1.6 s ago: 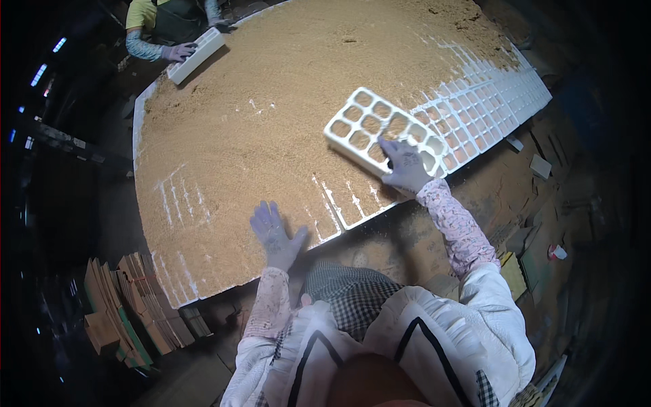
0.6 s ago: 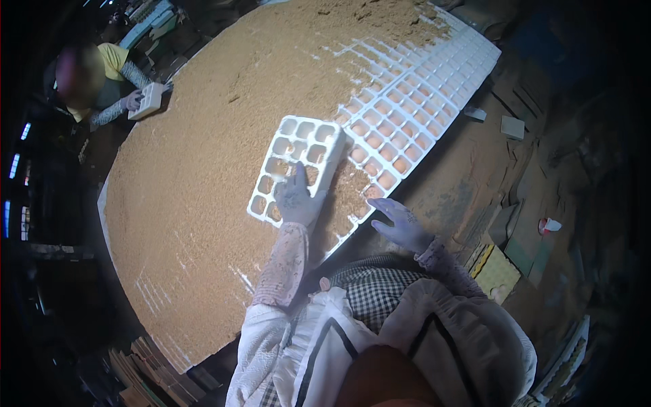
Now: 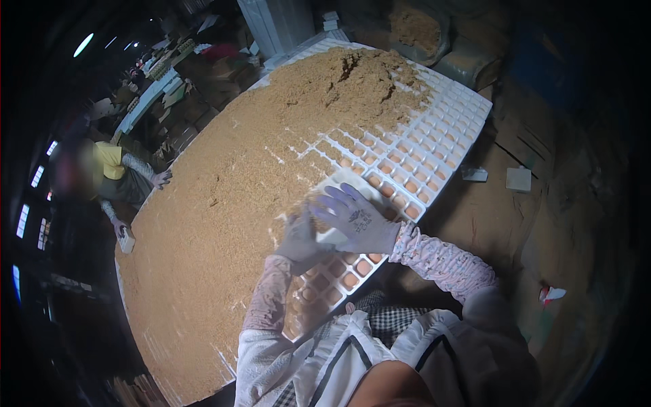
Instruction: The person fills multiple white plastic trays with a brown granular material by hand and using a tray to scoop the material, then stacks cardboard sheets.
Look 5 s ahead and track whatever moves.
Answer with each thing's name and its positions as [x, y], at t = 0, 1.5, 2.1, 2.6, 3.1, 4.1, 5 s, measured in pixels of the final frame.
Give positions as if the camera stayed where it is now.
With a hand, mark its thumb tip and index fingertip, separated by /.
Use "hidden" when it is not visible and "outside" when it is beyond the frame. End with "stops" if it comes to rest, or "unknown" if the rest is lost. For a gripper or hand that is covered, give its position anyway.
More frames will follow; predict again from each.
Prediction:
empty white foam tray: [331, 209] [357, 113] [304, 162] [254, 196] [209, 188] [270, 216] [202, 347]
left hand: [330, 248]/[309, 210] [353, 205]/[331, 204] [283, 262]/[269, 265] [251, 341]/[240, 350] [251, 335]/[238, 345] [299, 318]/[281, 317] [248, 395]/[234, 392]
right hand: [334, 246]/[314, 208] [353, 132]/[340, 116] [312, 181]/[296, 157] [268, 215]/[248, 193] [219, 206]/[204, 189] [282, 237]/[263, 213] [223, 360]/[200, 356]

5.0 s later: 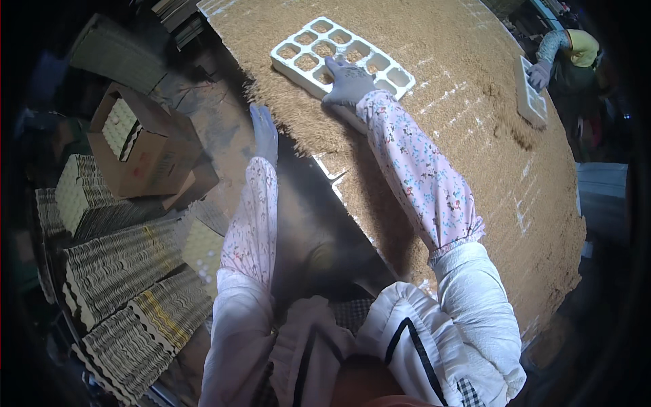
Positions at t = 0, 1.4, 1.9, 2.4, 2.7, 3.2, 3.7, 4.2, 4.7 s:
empty white foam tray: [342, 67] [409, 141] [248, 55] [362, 44] outside [480, 51] [501, 213] [484, 292] [512, 188]
left hand: [250, 125]/[255, 107] [388, 192]/[387, 150] [278, 84]/[262, 59] [357, 87]/[360, 56] [329, 7]/outside [472, 77]/[481, 64] [465, 219]/[491, 215] [451, 312]/[477, 298] [492, 210]/[514, 188]
right hand: [322, 99]/[321, 57] [447, 253]/[467, 235] [433, 218]/[454, 204] [432, 215]/[454, 202] [428, 228]/[449, 213] [426, 226]/[447, 212] [422, 259]/[437, 249] [365, 363]/[375, 359] [365, 357]/[371, 354]

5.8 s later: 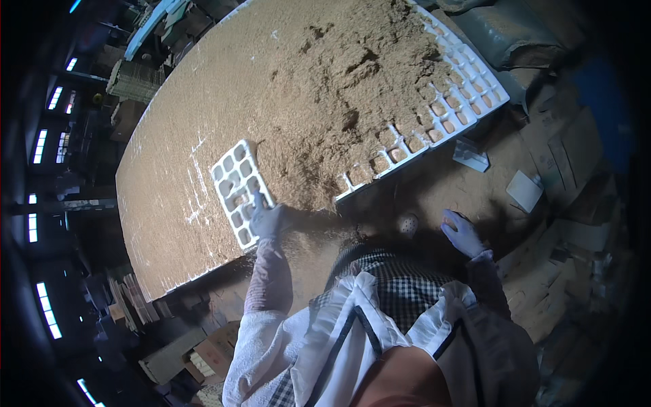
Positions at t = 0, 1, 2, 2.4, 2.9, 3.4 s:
empty white foam tray: [243, 194] [222, 150] [336, 79] [308, 108] [372, 113] [468, 60]
left hand: [282, 207]/[254, 190] [255, 148]/[229, 141] [380, 100]/[354, 82] [356, 133]/[323, 116] [421, 144]/[391, 114] [494, 104]/[486, 76]
right hand: [436, 227]/[439, 212] [452, 128]/[464, 109] [488, 92]/[483, 98] [497, 83]/[484, 90] [491, 105]/[485, 90] [495, 90]/[485, 91]

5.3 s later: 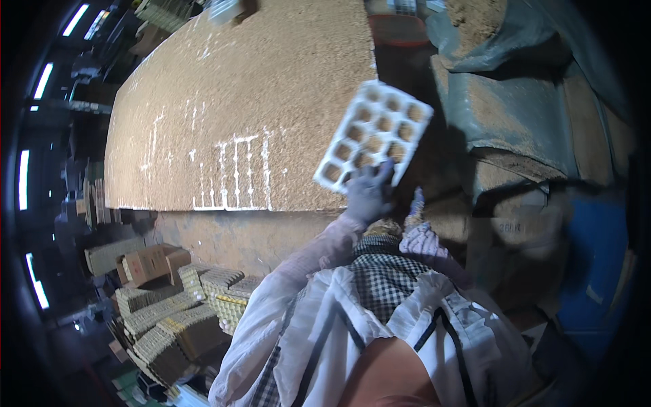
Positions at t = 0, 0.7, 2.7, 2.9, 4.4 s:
empty white foam tray: [373, 140] [307, 198] hidden hidden hidden
row of filled foam trays: [290, 183] [290, 183] [304, 180] [274, 144] [176, 134]
left hand: [389, 200]/[390, 163] [294, 241]/[306, 221] [252, 200]/[270, 201] [255, 194]/[276, 193] [160, 157]/[165, 157]
right hand: [416, 187]/[401, 181] [337, 225]/[310, 203] [383, 163]/[395, 156] [321, 173]/[330, 166] [204, 131]/[230, 124]

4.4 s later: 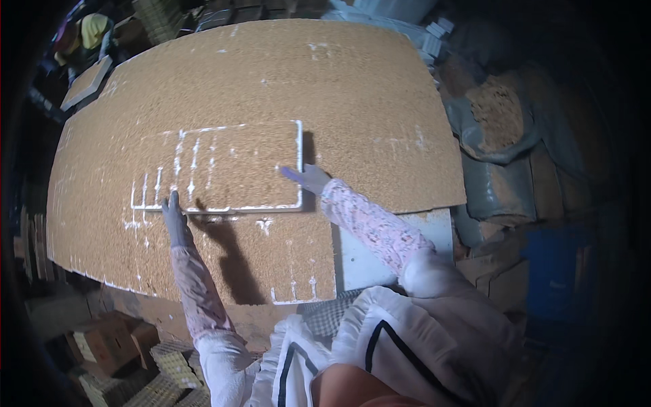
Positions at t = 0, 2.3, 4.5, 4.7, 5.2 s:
row of filled foam trays: [219, 168] [265, 178] hidden hidden hidden
row of filled foam trays: [384, 135] [372, 120] [148, 168] [142, 169] [142, 169]
left hand: [168, 199]/[166, 201] [317, 147]/[315, 149] [104, 267]/[114, 271] [103, 300]/[109, 303] [135, 371]/[135, 369]
right hand: [277, 172]/[294, 170] [420, 144]/[421, 135] [163, 196]/[164, 184] [114, 261]/[119, 260] [87, 302]/[95, 307]

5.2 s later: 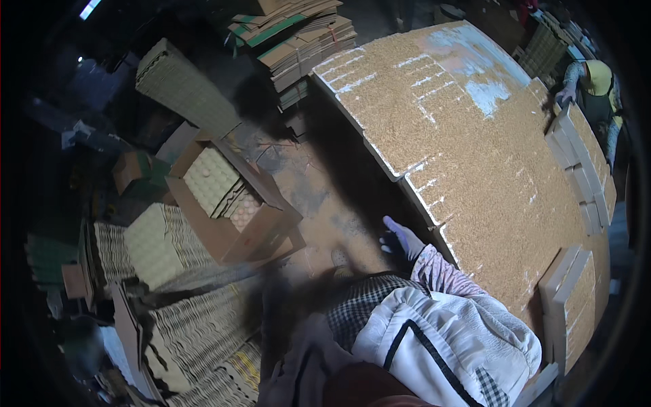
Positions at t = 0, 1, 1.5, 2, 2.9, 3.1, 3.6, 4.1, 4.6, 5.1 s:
row of filled foam trays: [374, 110] [372, 103] [373, 107] [454, 167] [506, 187] stops
row of filled foam trays: [432, 90] [432, 90] [432, 90] [432, 90] [418, 85] [416, 88] [417, 80] [483, 139] [512, 186] [512, 186]
left hand: [280, 283]/[280, 279] [328, 75]/[327, 80] [309, 81]/[314, 84] [406, 121]/[414, 123] [381, 47]/[371, 45] [380, 57]/[377, 56] [361, 55]/[364, 57] [443, 79]/[448, 80] [459, 130]/[461, 116] [332, 91]/[318, 76]
right hand: [389, 221]/[383, 231] [402, 184]/[399, 181] [398, 179]/[402, 185] [466, 286]/[465, 279] [438, 142]/[427, 144] [447, 143]/[437, 140] [447, 120]/[437, 119] [498, 246]/[495, 239] [501, 333]/[497, 340] [353, 120]/[352, 108]

